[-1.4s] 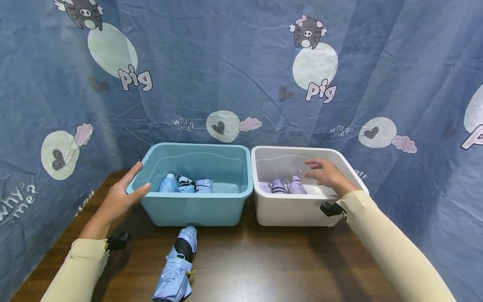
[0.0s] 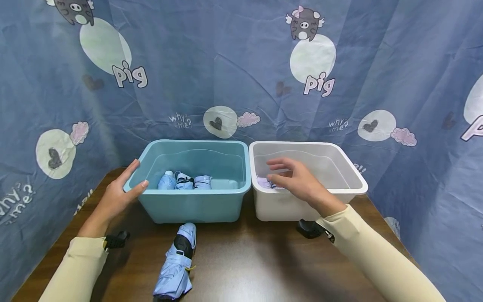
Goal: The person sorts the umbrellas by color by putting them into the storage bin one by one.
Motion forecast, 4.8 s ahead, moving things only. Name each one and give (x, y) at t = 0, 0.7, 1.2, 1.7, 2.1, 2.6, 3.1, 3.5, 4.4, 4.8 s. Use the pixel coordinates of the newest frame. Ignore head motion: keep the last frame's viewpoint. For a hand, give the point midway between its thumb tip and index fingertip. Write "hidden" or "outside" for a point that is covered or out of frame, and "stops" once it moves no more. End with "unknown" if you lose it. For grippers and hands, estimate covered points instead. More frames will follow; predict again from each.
light blue folded umbrella: (177, 262) (177, 262) (177, 262) (177, 262) (177, 262) (177, 262) (175, 262) (176, 262) (183, 257) (189, 255)
right hand: (260, 170) (222, 193) (200, 216) (187, 227) (181, 237) (171, 239) (159, 248) (162, 249) (169, 245) (173, 242)

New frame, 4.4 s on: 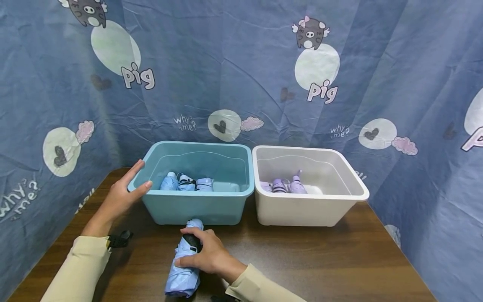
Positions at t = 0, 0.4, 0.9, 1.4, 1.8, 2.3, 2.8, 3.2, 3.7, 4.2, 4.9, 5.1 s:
light blue folded umbrella: (186, 258) (193, 256) (203, 247) (212, 236) (217, 208) (221, 175) (224, 158) (222, 161) (219, 171) (221, 177) (223, 181) (223, 184)
right hand: (172, 246) (177, 242) (187, 233) (196, 221) (199, 195) (206, 161) (212, 144) (211, 148) (207, 159) (208, 167) (210, 178) (214, 177)

